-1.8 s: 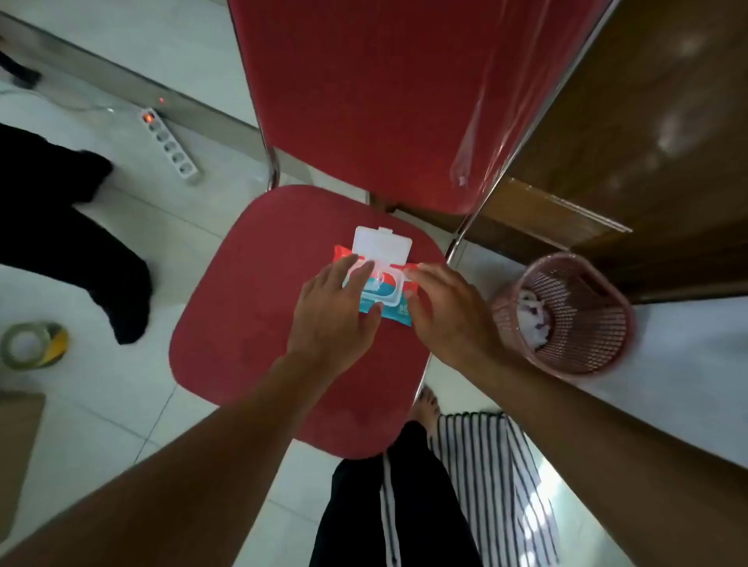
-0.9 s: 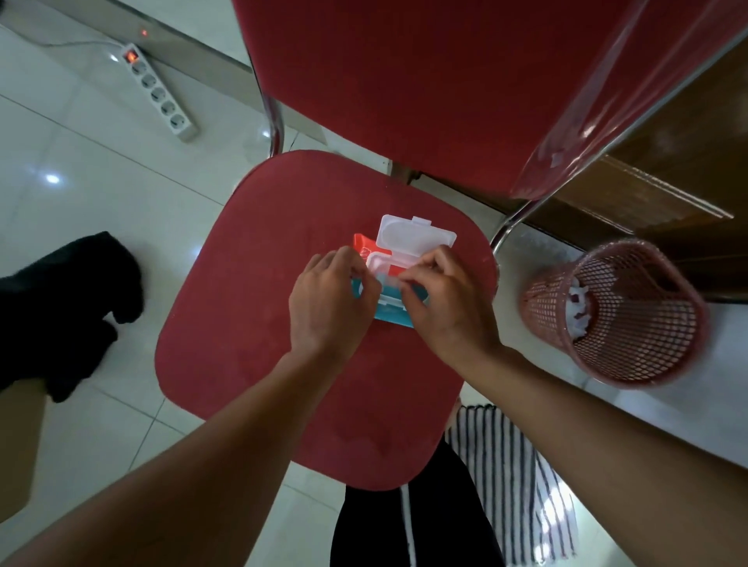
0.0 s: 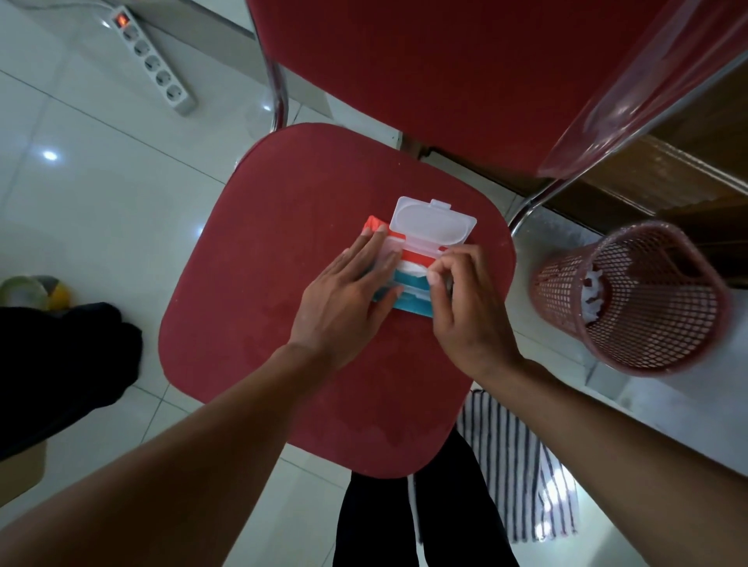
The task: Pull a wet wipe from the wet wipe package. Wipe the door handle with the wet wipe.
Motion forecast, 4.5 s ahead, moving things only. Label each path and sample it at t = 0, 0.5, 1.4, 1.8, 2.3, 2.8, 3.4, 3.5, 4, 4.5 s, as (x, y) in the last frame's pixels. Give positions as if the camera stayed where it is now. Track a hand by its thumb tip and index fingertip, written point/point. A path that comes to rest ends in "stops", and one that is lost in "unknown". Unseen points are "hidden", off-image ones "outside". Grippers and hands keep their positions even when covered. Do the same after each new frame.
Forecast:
white wet wipe: (413, 269) (413, 271) (417, 271) (421, 266) (446, 280) (501, 292) outside hidden hidden hidden
left hand: (394, 287)/(392, 242) (398, 286)/(398, 241) (394, 285)/(393, 240) (397, 285)/(395, 247) (421, 295)/(421, 264) (473, 280)/(470, 261) outside unknown
right hand: (435, 269)/(434, 271) (428, 277)/(427, 271) (436, 276)/(435, 277) (456, 271)/(458, 266) (470, 284)/(470, 278) (539, 292)/(545, 285) outside unknown

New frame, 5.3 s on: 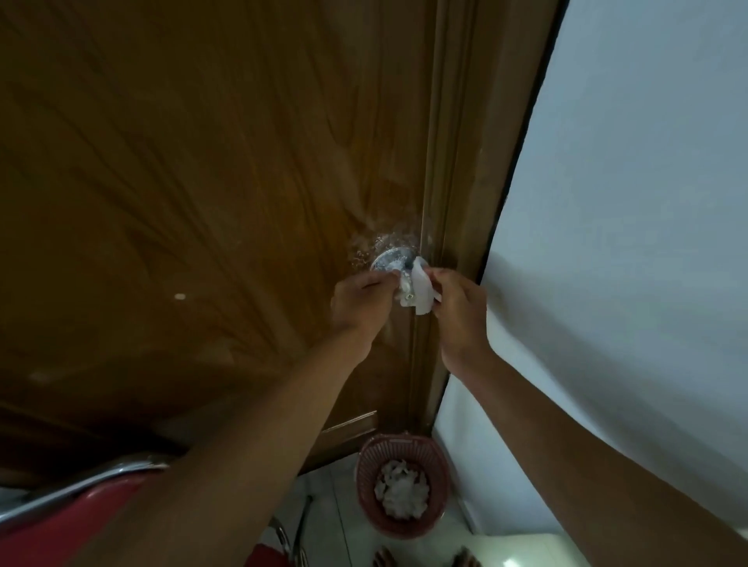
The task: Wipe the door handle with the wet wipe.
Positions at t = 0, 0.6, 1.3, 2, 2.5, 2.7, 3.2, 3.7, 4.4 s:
white wet wipe: (422, 286) (415, 289) (409, 296) (413, 300) (406, 272) (407, 290) (414, 301) (400, 274) (403, 286)
left hand: (398, 272)/(402, 278) (395, 274)/(397, 279) (396, 273)/(397, 278) (396, 273)/(397, 279) (396, 274)/(398, 280) (396, 275)/(398, 279) (394, 277)/(396, 280) (391, 279)/(396, 281) (402, 270)/(401, 257)
right hand: (434, 269)/(420, 265) (418, 280)/(405, 274) (415, 273)/(405, 267) (417, 274)/(407, 270) (413, 269)/(406, 261) (415, 272)/(403, 268) (419, 276)/(406, 271) (408, 273)/(398, 262) (427, 275)/(421, 259)

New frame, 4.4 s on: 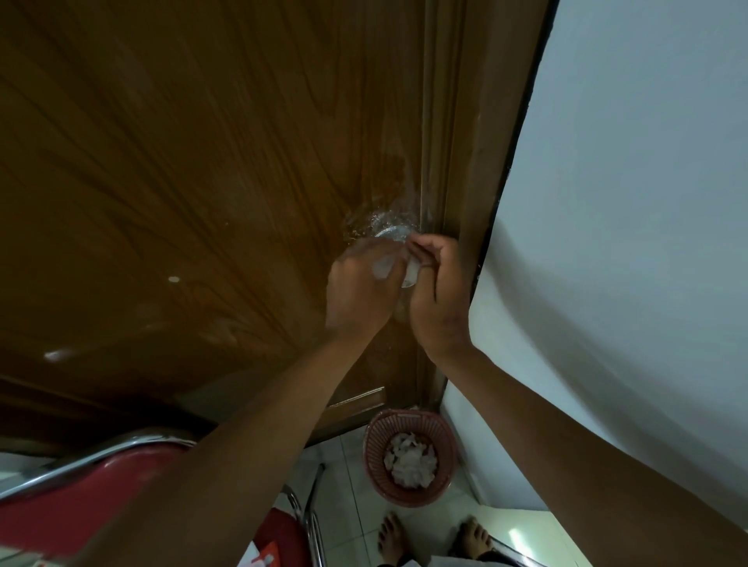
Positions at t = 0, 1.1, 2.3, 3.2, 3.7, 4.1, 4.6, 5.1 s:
white wet wipe: (400, 268) (408, 256) (395, 261) (399, 273) (393, 259) (397, 265) (385, 271) (397, 271)
left hand: (399, 252)/(399, 238) (385, 252)/(404, 273) (398, 254)/(392, 262) (398, 249)/(396, 266) (392, 252)/(400, 268) (396, 253)/(402, 270) (384, 262)/(400, 276) (405, 263)/(416, 278)

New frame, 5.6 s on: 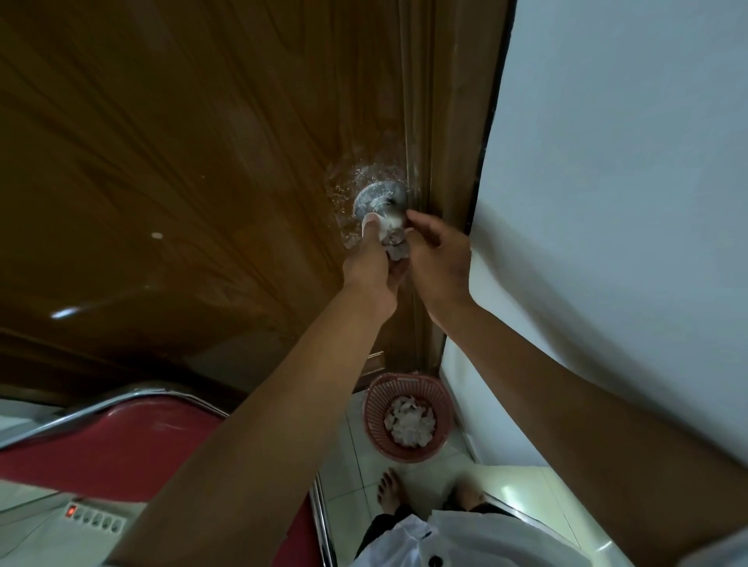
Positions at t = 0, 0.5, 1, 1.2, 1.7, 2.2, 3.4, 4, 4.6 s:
white wet wipe: (386, 237) (397, 248) (391, 242) (392, 243) (390, 244) (393, 241) (406, 245) (403, 243) (389, 247)
left hand: (376, 218)/(395, 229) (367, 241)/(374, 237) (375, 237)/(407, 200) (375, 239)/(405, 203) stops
right hand: (408, 228)/(406, 207) (414, 231)/(420, 220) (399, 235)/(401, 226) (394, 240)/(399, 236) (392, 239)/(392, 235) (394, 237)/(393, 233) (396, 238)/(410, 237) (399, 233)/(413, 228) (387, 248)/(392, 236)

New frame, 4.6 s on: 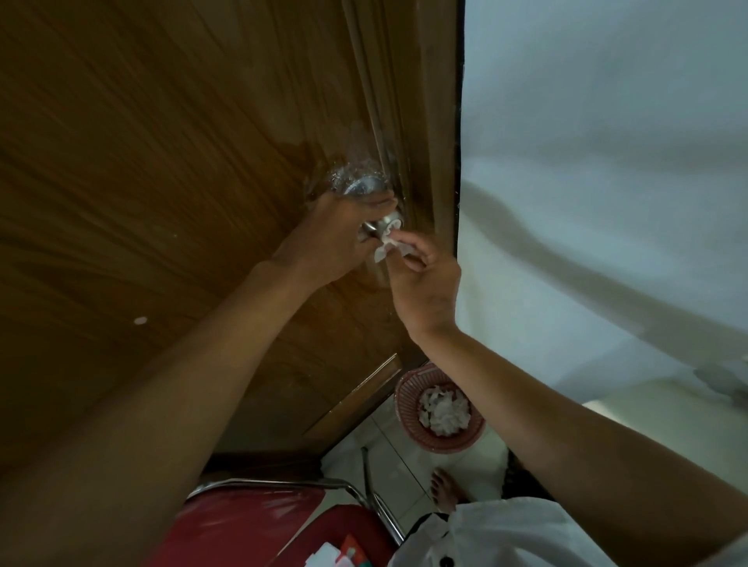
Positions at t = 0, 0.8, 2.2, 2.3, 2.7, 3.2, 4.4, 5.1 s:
white wet wipe: (392, 242) (388, 244) (393, 228) (397, 241) (395, 194) (369, 200) hidden hidden
left hand: (377, 245)/(392, 195) (380, 242)/(389, 194) (374, 213)/(373, 229) (377, 212)/(376, 227) (375, 212)/(373, 226) (375, 225)/(373, 228) (363, 227)/(366, 216) (310, 236)/(304, 166)
right hand: (390, 244)/(391, 230) (391, 234)/(391, 227) (403, 224)/(396, 220) (404, 233)/(398, 233) (405, 180)/(399, 175) (374, 193)/(362, 186) (368, 191)/(369, 194) (369, 194)/(369, 194)

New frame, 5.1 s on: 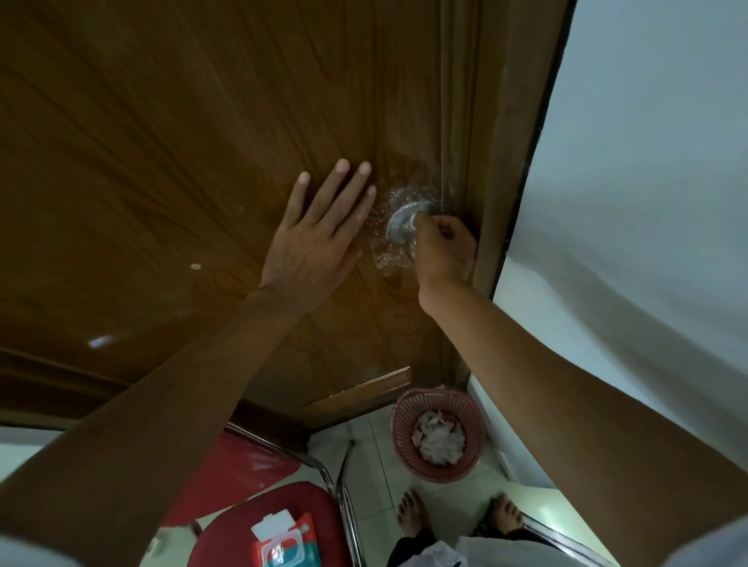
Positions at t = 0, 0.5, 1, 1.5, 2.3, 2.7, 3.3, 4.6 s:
white wet wipe: hidden (428, 225) (419, 222) (411, 231) (404, 241) (405, 239) (421, 215) (426, 201)
left hand: (355, 241)/(367, 179) (349, 236)/(371, 180) (350, 234)/(371, 181) (349, 233)/(371, 182) (347, 235)/(370, 180) (348, 234)/(371, 180) (362, 215)/(387, 166) (361, 212)/(385, 161)
right hand: (420, 219)/(420, 219) (426, 221)/(427, 228) (410, 218)/(414, 217) (402, 227)/(408, 221) (416, 220)/(420, 220) (419, 220)/(419, 225) (417, 216)/(423, 206) (421, 212)/(426, 201)

